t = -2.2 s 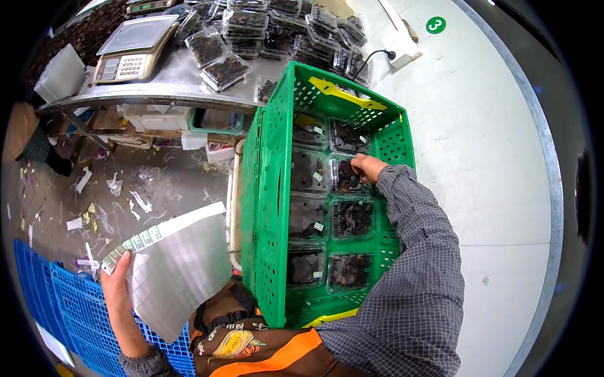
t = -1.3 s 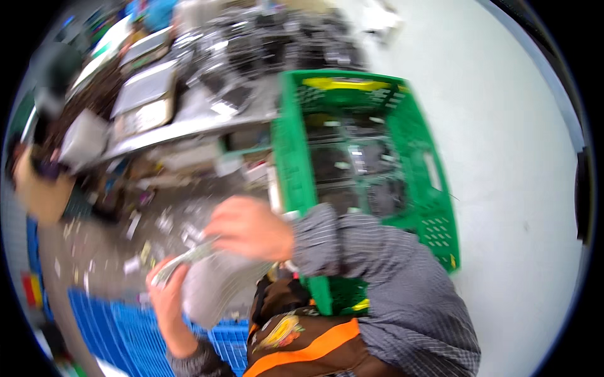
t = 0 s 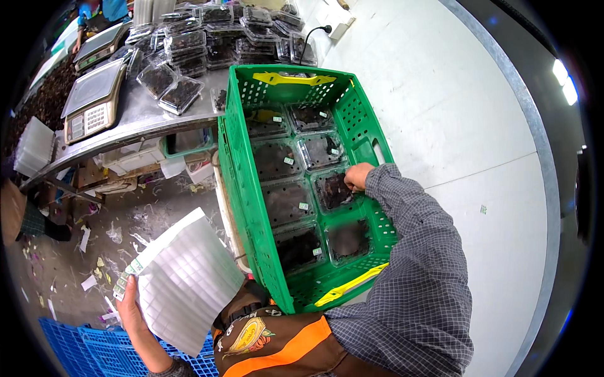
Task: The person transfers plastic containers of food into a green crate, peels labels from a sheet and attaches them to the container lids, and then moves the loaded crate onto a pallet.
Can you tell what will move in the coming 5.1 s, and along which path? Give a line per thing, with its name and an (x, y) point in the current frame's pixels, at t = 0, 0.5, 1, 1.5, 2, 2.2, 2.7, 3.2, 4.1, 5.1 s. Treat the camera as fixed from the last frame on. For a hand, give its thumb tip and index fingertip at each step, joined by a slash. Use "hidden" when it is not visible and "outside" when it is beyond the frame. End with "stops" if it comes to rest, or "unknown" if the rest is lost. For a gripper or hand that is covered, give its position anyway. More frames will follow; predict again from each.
mostly used white label sheet: (184, 281) (178, 278) (180, 262) (120, 222) (137, 86) (107, 74) (111, 69) stops
clear container of dark food: hidden hidden hidden (191, 46) (191, 46) (191, 46) (199, 55) (208, 81) (203, 111) (218, 67)
clear container of dark food: (157, 78) (157, 78) (157, 78) (157, 78) (157, 78) (157, 78) (157, 78) (164, 74) (186, 65) (200, 57)
clear container of dark food: (180, 95) (180, 95) (180, 95) (180, 95) (180, 95) (180, 95) (180, 95) (180, 95) (182, 108) (225, 71)
left hand: (129, 278)/(127, 270) (120, 274)/(127, 269) (116, 251)/(122, 246) (99, 196)/(101, 195) (97, 101)/(106, 101) (80, 102)/(88, 102) (145, 117)/(149, 124) (164, 84)/(156, 91) (183, 67)/(193, 78) (189, 50)/(193, 56)
right hand: (357, 189)/(353, 185) (370, 229)/(362, 225) (359, 226)/(358, 216) (397, 181)/(399, 187) (276, 71)/(281, 70) (221, 55)/(225, 54) (204, 55)/(206, 68) (229, 84)/(226, 85) (214, 110)/(206, 113) (234, 66)/(228, 70)

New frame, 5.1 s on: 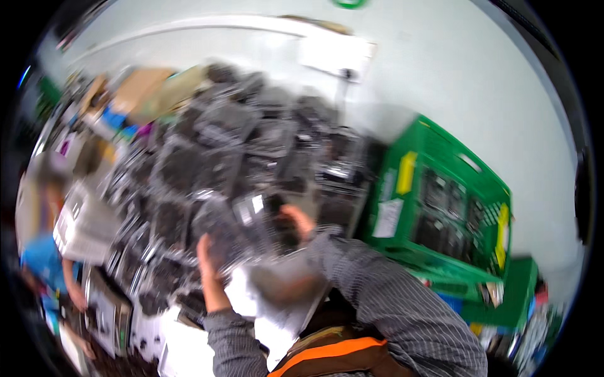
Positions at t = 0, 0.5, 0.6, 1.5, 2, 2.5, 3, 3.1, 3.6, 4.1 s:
clear container of dark food: (269, 224) (438, 223) (470, 209) (472, 199) (477, 211) (476, 205) (474, 199) (474, 198) (480, 205) hidden
clear container of dark food: (226, 234) (380, 190) (445, 181) (444, 187) (463, 186) (496, 212) (502, 228) (501, 221) (496, 216) hidden
clear container of dark food: (379, 256) (426, 222) (459, 205) (486, 186) (486, 186) (486, 186) (486, 186) (486, 186) (467, 181) hidden
clear container of dark food: (215, 240) (338, 178) (413, 174) (425, 202) (439, 202) (437, 193) (434, 194) (434, 194) (434, 194) hidden
left hand: (202, 239)/(205, 234) (327, 170)/(336, 159) (421, 148)/(418, 144) (445, 173)/(431, 177) (461, 173)/(454, 181) (477, 210)/(469, 209) (462, 223)/(472, 209) (460, 221)/(470, 205) (419, 219)/(426, 172) (466, 202)/(466, 179)
right hand: (283, 206)/(275, 212) (462, 211)/(446, 204) (482, 194)/(471, 190) (482, 190)/(472, 189) (484, 198)/(490, 189) (494, 235)/(502, 214) (503, 243)/(507, 227) (499, 235)/(503, 220) (462, 239)/(469, 217) (466, 193)/(468, 173)

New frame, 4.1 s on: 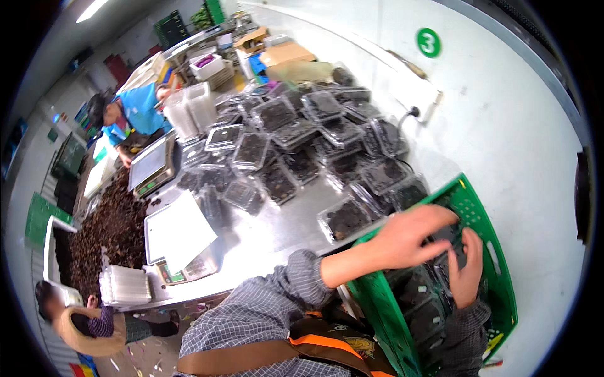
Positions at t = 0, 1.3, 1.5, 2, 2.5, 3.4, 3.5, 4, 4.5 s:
clear container of dark food: (277, 182) (278, 183) (280, 187) (270, 198) (249, 207) (389, 259) (404, 260) (411, 253) (411, 253)
clear container of dark food: hidden (226, 209) (217, 195) (254, 161) (249, 161) (421, 271) (431, 262) (441, 317) (426, 319)
clear container of dark food: hidden (243, 162) (243, 162) (254, 167) (247, 165) (258, 163) (251, 164) (339, 193) (418, 288)
left hand: (433, 242)/(441, 216) (221, 203)/(224, 213) (214, 192)/(212, 195) (251, 163)/(243, 159) (244, 160)/(233, 160) (247, 157)/(254, 158) (241, 159)/(248, 160) (300, 201)/(305, 177) (427, 279)/(416, 277)
right hand: (450, 252)/(461, 230) (286, 182)/(295, 184) (284, 185)/(291, 190) (274, 192)/(279, 197) (253, 200)/(256, 205) (442, 276)/(429, 259) (452, 261)/(439, 252) (457, 322)/(449, 314) (433, 324)/(425, 329)

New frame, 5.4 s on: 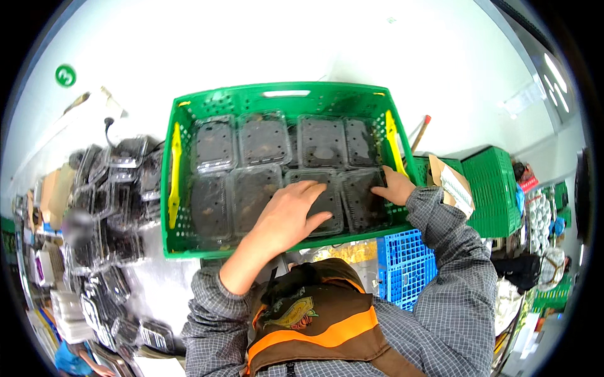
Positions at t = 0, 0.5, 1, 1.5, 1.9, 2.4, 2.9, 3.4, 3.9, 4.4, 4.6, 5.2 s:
mostly used white label sheet: (160, 368) (160, 368) outside outside outside outside (163, 357) (220, 360) (245, 354) (254, 344) (266, 340) (276, 314)
clear container of dark food: (364, 199) hidden hidden hidden hidden hidden hidden hidden hidden (354, 206) stops
small green and white label: hidden hidden hidden hidden hidden hidden outside (156, 309) (204, 210) (206, 215) stops
left hand: (326, 215)/(322, 187) (197, 342)/(196, 339) outside outside outside outside (128, 362)/(130, 354) outside outside outside outside/(240, 376) (265, 344)/(260, 341)
right hand: (373, 189)/(383, 167) (201, 277)/(192, 268) outside outside outside outside (133, 368)/(128, 366) (205, 179)/(201, 178) (212, 195)/(196, 203) (254, 186)/(246, 193) (250, 188)/(230, 189) (291, 190)/(282, 188)

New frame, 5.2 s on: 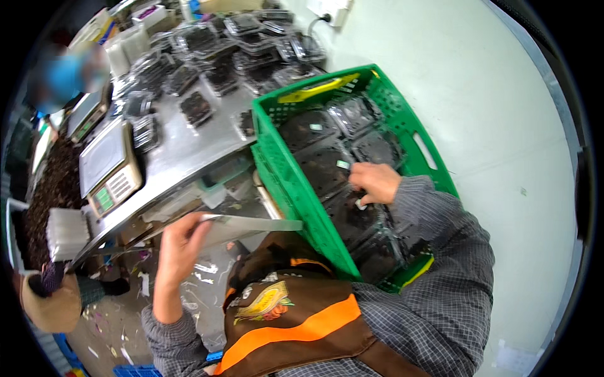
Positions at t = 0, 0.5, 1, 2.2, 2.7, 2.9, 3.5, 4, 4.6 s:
mostly used white label sheet: (241, 228) (228, 219) (242, 222) (231, 240) (212, 220) (164, 163) hidden hidden hidden
full sheet of green labels: hidden hidden hidden hidden hidden hidden (185, 73) (182, 139) (186, 116)
small green and white label: hidden (220, 206) (280, 202) (385, 260) stops
small green and white label: hidden hidden (271, 190) (426, 222) (427, 234) hidden hidden hidden hidden
left hand: (207, 225)/(207, 220) (215, 216)/(220, 212) (205, 207)/(211, 207) (184, 208)/(195, 211) (155, 194)/(166, 190) (89, 173)/(90, 161) (157, 110)/(129, 74) (172, 89)/(191, 81) (175, 82)/(187, 60)
right hand: (362, 195)/(362, 186) (237, 210)/(233, 196) (284, 188)/(279, 182) (436, 225)/(431, 224) (428, 223)/(432, 215) (406, 169)/(409, 166) (207, 105)/(206, 83) (212, 138)/(215, 113) (252, 122)/(267, 104)

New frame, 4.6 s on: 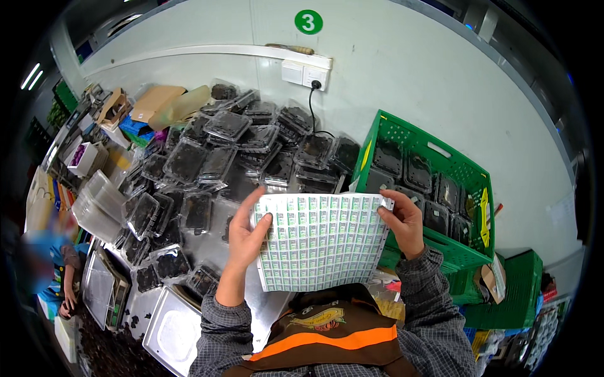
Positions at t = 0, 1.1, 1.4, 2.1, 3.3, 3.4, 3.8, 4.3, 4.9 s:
full sheet of green labels: (319, 240) (334, 264) (348, 253) (349, 247) (343, 247) (341, 249) (347, 248) (398, 214) (429, 194)
left hand: (270, 217)/(258, 188) (278, 233)/(270, 231) (317, 235)/(305, 233) (291, 224)/(286, 222) (287, 221)/(286, 214) (283, 222)/(282, 218) (293, 212)/(287, 213) (354, 183)/(346, 184) (403, 159)/(397, 158)
right hand: (382, 212)/(382, 193) (406, 260)/(405, 254) (377, 247)/(382, 228) (399, 225)/(404, 202) (397, 228)/(394, 221) (396, 230)/(394, 227) (407, 220)/(407, 228) (435, 204)/(436, 198) (449, 180)/(453, 178)

